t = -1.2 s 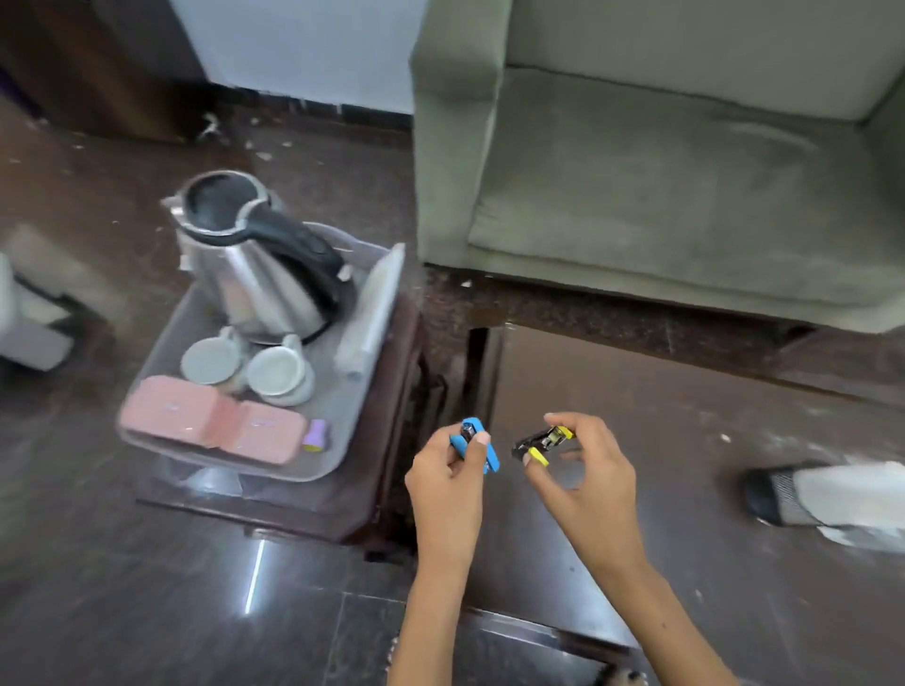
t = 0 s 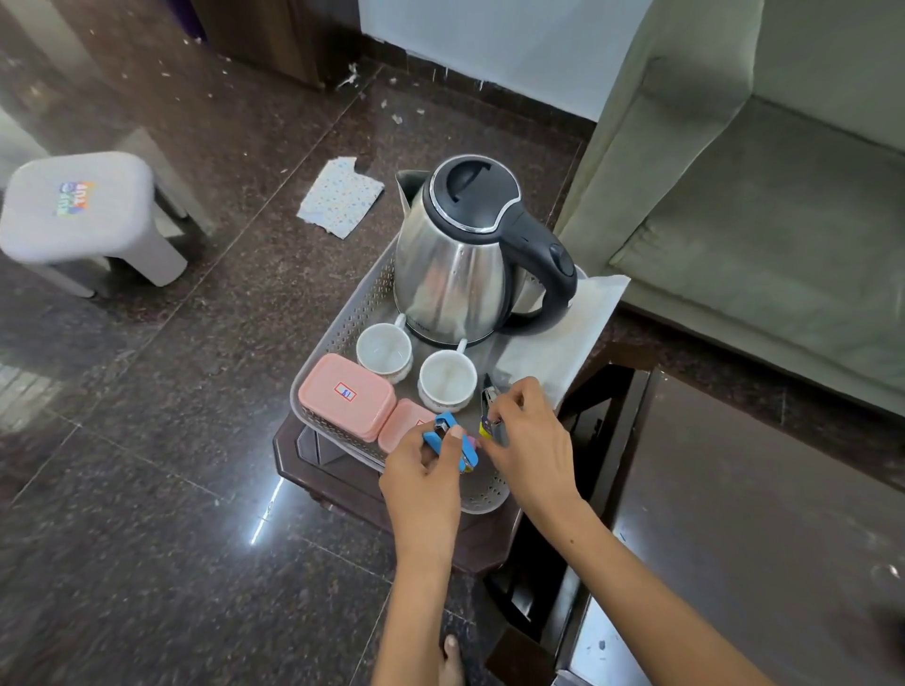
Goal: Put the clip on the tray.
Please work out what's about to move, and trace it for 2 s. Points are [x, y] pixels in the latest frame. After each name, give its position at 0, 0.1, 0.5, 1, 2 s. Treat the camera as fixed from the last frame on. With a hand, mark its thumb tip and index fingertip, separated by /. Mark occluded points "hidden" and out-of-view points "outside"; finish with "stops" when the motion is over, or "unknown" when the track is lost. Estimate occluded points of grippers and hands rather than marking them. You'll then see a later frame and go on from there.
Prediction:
small blue stapler-like clip: [451, 440] [453, 441] [462, 447] [506, 444] [479, 473]
left hand: [457, 424]/[460, 426] [458, 425]/[463, 428] [463, 430]/[466, 431] [431, 428]/[445, 427] [437, 436]/[450, 436]
right hand: [481, 438]/[500, 423] [484, 437]/[498, 422] [491, 438]/[486, 432] [505, 449]/[506, 436] [494, 443]/[477, 435]

